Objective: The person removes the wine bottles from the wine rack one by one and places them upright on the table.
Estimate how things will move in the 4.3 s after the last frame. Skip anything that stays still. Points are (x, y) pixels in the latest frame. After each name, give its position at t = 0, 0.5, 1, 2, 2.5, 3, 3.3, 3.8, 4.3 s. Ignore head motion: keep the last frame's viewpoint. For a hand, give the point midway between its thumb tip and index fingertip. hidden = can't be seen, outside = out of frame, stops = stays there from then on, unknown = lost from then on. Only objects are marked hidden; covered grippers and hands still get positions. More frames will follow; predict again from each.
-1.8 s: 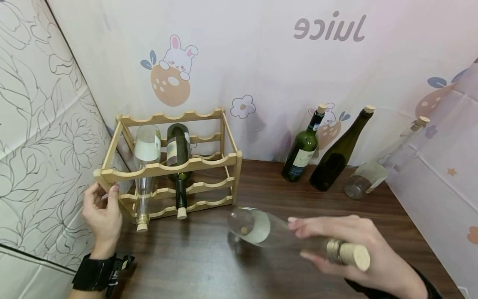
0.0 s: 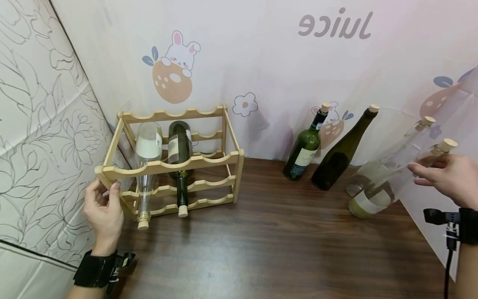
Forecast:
right hand: (424, 164) (424, 160) (424, 161) (426, 162) (450, 155) (334, 181) (286, 189) (223, 201) (194, 198)

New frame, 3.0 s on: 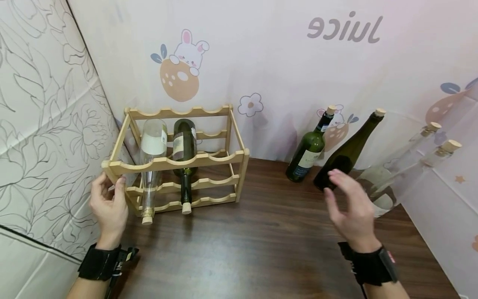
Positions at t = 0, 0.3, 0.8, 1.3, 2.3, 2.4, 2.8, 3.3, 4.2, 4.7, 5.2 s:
dark green wine bottle with label: (184, 159) (184, 159) (184, 159) (184, 159) (185, 158) (185, 158) (185, 158) (184, 164) (186, 187) (192, 208) (206, 227)
right hand: (339, 183) (290, 190) (227, 200) (198, 195) (189, 183) (189, 184) (191, 180) (192, 190) (194, 220) (203, 245) (221, 269)

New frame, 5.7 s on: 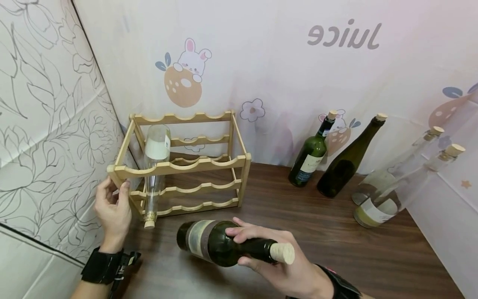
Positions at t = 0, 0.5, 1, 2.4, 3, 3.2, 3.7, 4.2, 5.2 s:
dark green wine bottle with label: (223, 243) (263, 229) (298, 210) (355, 186) stops
right hand: (244, 254) (274, 224) (310, 196) (380, 173) (380, 172) (379, 173) (378, 171) (382, 170) (363, 168)

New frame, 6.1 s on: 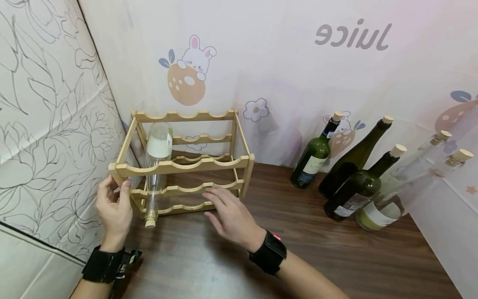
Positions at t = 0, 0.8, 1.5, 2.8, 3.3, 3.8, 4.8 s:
clear glass bottle with pale label: (156, 169) (156, 169) (157, 168) (158, 167) (156, 176) (156, 192) (157, 224)
right hand: (211, 205) (175, 204) (160, 192) (155, 186) (156, 197) (155, 218) (158, 257)

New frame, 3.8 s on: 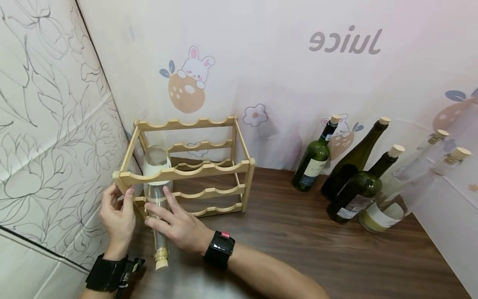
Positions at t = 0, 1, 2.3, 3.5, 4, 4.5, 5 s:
clear glass bottle with pale label: (158, 198) (160, 229) (205, 258) (300, 209) (329, 187) (329, 181) (326, 180)
right hand: (158, 223) (162, 261) (218, 277) (309, 195) (342, 168) (341, 162) (339, 161)

